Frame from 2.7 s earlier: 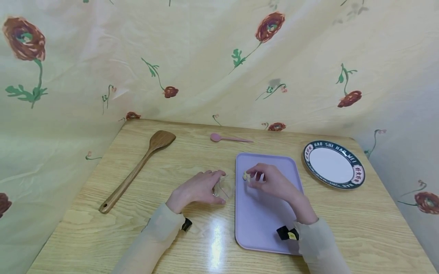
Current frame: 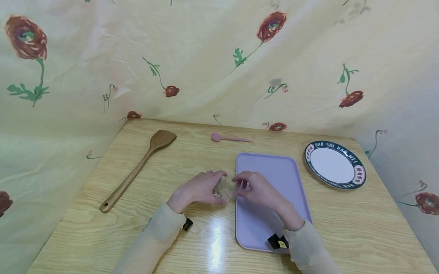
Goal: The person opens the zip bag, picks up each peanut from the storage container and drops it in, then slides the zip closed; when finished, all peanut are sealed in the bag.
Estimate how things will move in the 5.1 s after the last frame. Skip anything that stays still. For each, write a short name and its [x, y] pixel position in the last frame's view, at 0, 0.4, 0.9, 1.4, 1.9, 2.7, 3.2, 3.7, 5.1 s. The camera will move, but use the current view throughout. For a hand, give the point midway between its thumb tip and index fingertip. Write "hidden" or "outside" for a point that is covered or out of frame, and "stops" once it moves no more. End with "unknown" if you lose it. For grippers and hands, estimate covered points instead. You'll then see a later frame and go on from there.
peanut in shell: [246, 175] [246, 175] [246, 175] [246, 175] [246, 175] [248, 171] [239, 179] [233, 185] hidden
right hand: [240, 188] [247, 180] [254, 173] [251, 177] [251, 177] [254, 172] [245, 180] [239, 187] [240, 183]

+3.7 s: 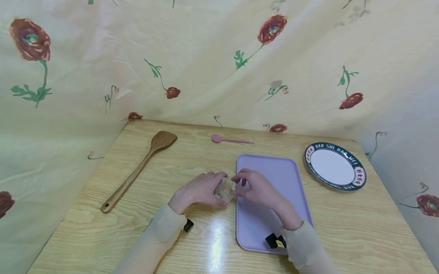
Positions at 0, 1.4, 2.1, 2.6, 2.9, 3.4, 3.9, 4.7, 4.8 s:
left hand: [235, 190] [235, 190] [234, 182] [233, 178] [234, 179] [229, 176] [227, 173] stops
right hand: [239, 188] [241, 184] [242, 180] [237, 187] [236, 186] [236, 183] [236, 180] [236, 174] [236, 174]

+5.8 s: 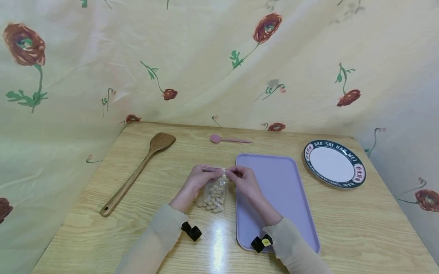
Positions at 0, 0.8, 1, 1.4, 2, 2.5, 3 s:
left hand: [229, 171] [230, 170] [229, 170] [229, 171] [226, 170] [221, 167] [218, 165]

